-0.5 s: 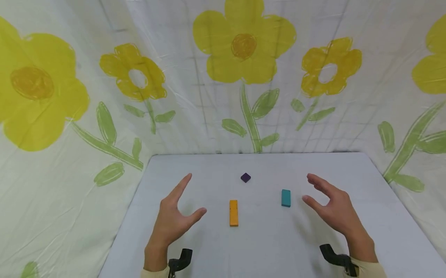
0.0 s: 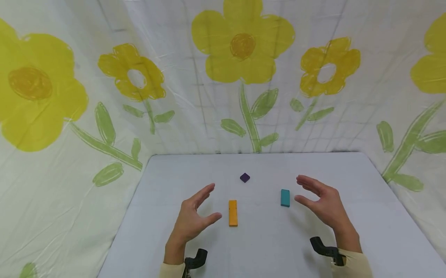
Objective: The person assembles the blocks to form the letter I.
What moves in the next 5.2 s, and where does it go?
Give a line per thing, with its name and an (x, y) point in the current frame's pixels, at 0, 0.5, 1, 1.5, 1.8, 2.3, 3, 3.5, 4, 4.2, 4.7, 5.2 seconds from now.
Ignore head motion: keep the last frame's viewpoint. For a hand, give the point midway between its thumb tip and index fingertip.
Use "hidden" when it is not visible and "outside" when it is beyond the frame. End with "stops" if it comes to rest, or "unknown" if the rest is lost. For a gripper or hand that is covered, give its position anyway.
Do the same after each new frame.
long orange block: (233, 213) (233, 213) (233, 213) (233, 213) (233, 213) (234, 213) (234, 213) (236, 213) (237, 211) (236, 208) (236, 203) (239, 202)
teal rectangular block: (285, 198) (285, 198) (285, 198) (285, 198) (285, 198) (285, 197) (285, 197) (285, 197) (284, 198) (282, 198) (274, 203) (266, 210)
left hand: (216, 200) (225, 208) (227, 210) (229, 211) (230, 212) (230, 213) (230, 212) (232, 212) (233, 210) (232, 207) (232, 202) (234, 201)
right hand: (293, 187) (291, 190) (289, 193) (287, 195) (286, 195) (286, 196) (286, 196) (285, 196) (284, 197) (281, 197) (273, 202) (264, 209)

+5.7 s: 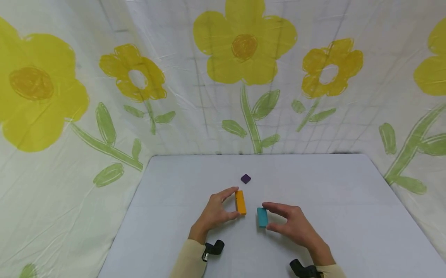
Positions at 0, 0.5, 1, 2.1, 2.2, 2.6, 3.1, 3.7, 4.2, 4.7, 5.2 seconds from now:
teal rectangular block: (262, 217) (259, 220) (253, 228) (251, 231) (251, 231) (250, 231) (248, 227) stops
right hand: (261, 215) (257, 218) (252, 226) (250, 231) (251, 232) (249, 233) (247, 230) stops

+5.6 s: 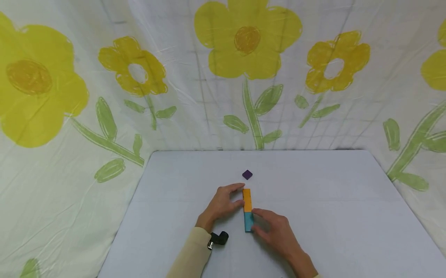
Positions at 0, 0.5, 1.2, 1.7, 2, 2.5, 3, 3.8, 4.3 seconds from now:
left hand: (242, 194) (241, 192) (246, 210) stops
right hand: (249, 220) (255, 206) (255, 179) (251, 173) (248, 175) (246, 175) (245, 174) (244, 174) (244, 181)

